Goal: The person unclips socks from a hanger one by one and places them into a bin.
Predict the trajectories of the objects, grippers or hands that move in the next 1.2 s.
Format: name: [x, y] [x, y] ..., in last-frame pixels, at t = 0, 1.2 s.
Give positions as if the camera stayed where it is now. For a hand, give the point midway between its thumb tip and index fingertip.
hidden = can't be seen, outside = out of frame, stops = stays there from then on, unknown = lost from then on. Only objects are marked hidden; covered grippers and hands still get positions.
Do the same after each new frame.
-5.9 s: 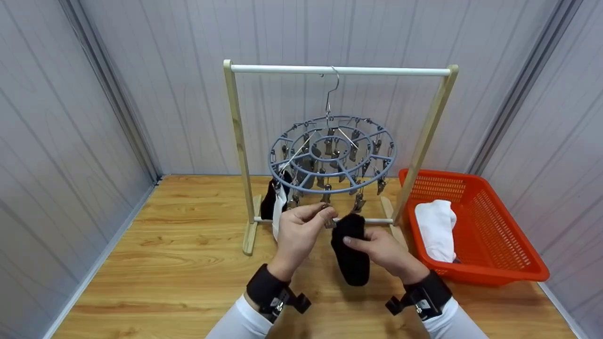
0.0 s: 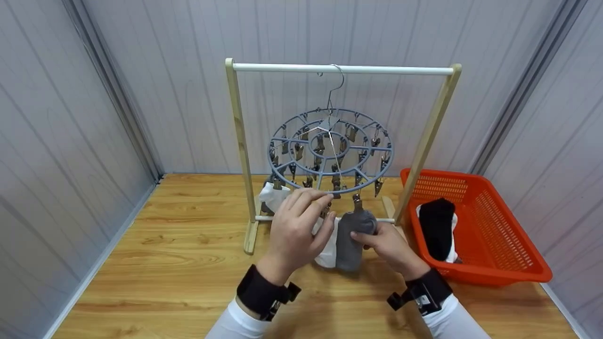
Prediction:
gray sock: [352, 240] [344, 253]
right hand: [347, 230] [334, 240]

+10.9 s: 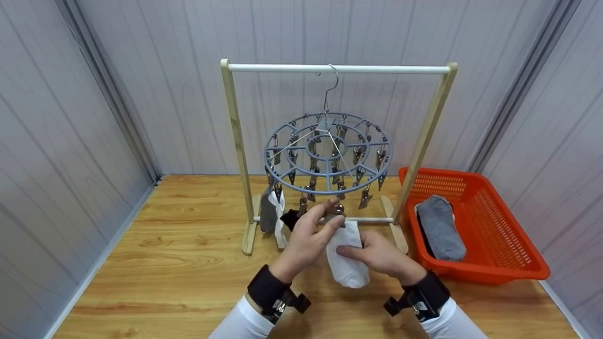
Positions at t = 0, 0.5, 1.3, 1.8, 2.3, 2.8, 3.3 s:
white sock: [347, 254] [344, 255] [344, 257] [343, 257] [345, 259] [354, 252] [366, 242]
right hand: [334, 245] [333, 249] [333, 252] [333, 251] [333, 252] [343, 244] [356, 232]

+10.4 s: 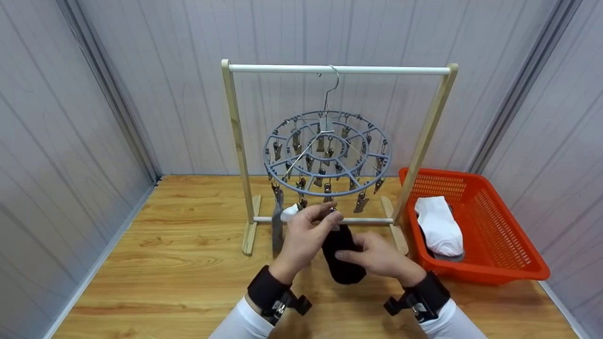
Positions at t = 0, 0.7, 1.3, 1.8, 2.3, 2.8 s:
black sock: [343, 254] [341, 256] [340, 255] [340, 259] [351, 253] [366, 242]
right hand: [334, 253] [334, 254] [335, 255] [336, 254] [348, 246] [366, 231]

